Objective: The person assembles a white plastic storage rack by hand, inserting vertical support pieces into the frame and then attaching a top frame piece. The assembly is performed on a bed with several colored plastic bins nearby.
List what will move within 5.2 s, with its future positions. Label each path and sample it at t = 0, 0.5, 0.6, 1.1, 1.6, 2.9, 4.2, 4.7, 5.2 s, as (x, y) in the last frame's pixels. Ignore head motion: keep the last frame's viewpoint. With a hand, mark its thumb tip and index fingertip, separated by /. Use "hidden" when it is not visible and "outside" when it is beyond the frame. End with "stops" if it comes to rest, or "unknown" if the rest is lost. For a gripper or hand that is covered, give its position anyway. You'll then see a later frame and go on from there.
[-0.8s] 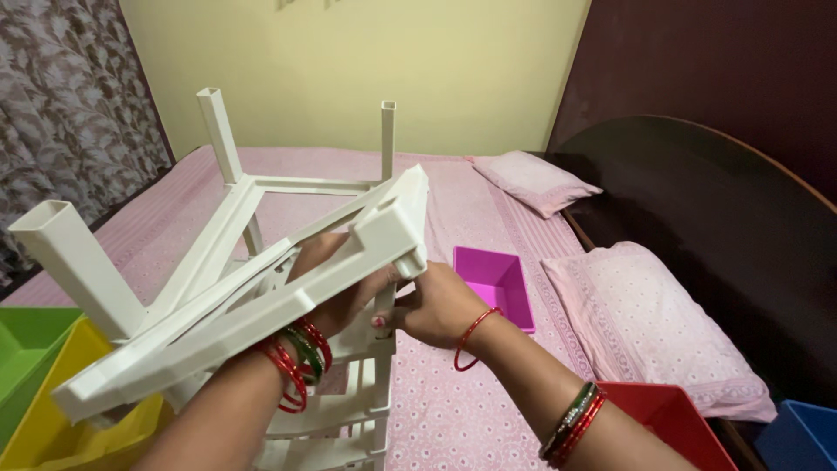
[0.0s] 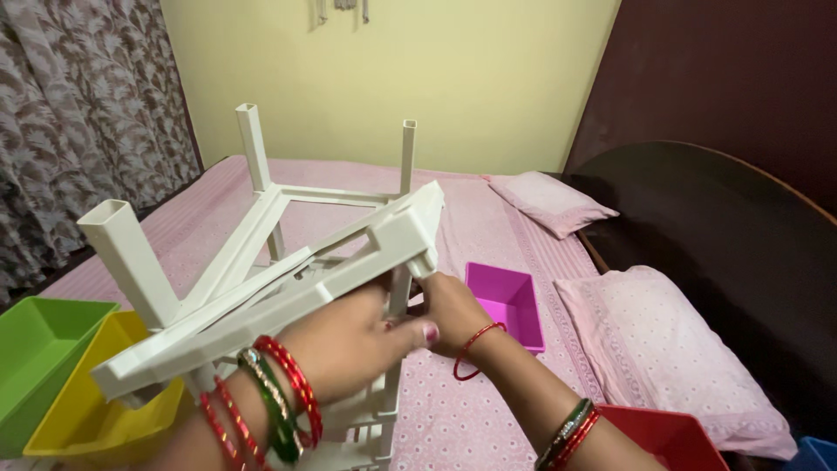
white plastic rectangular top frame: (288, 290) (273, 256) (275, 241) (305, 232) (303, 163) (292, 162) (293, 142) (279, 126) (289, 153)
left hand: (429, 336)/(394, 335) (393, 275)/(406, 218) (370, 243)/(381, 171) (313, 241)/(339, 201) (331, 204)/(361, 183) (306, 204)/(340, 184) (287, 192)/(321, 174) (294, 186)/(328, 170) (306, 213)/(347, 184)
right hand: (399, 330)/(404, 300) (393, 323)/(401, 289) (391, 323)/(405, 293) (392, 325)/(402, 290) (394, 329)/(400, 291) (398, 340)/(404, 305) (405, 227)/(402, 160) (407, 228)/(411, 166) (408, 238)/(414, 193)

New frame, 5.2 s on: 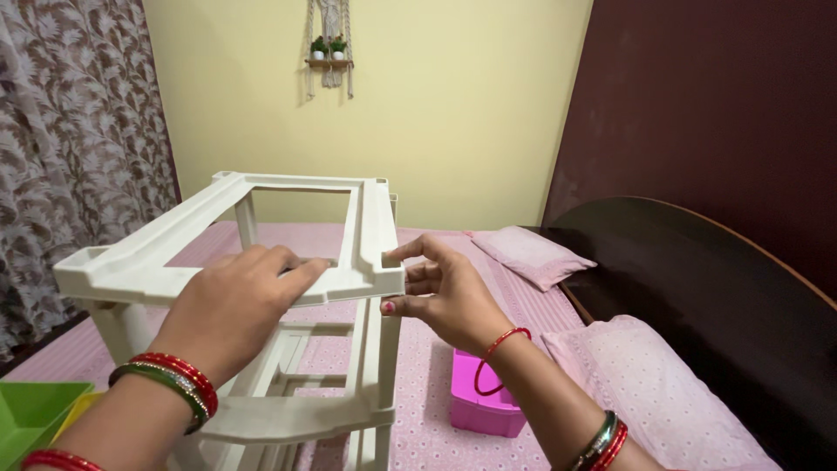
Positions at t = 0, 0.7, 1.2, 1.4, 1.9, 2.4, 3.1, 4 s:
white plastic rectangular top frame: (268, 235) (262, 240) (265, 238) (265, 238) (267, 236) (267, 240) (280, 243) (244, 240)
left hand: (284, 292)/(325, 261) (339, 293)/(386, 245) (339, 299)/(385, 251) (340, 294)/(388, 255) (342, 300)/(389, 259) (345, 305)/(382, 259) (166, 311)/(141, 235) (161, 309)/(147, 288)
right hand: (385, 311)/(390, 266) (384, 319)/(412, 240) (388, 325)/(417, 255) (388, 325)/(417, 256) (389, 326)/(411, 256) (371, 359)/(388, 238) (170, 334)/(141, 264) (167, 301)/(119, 259)

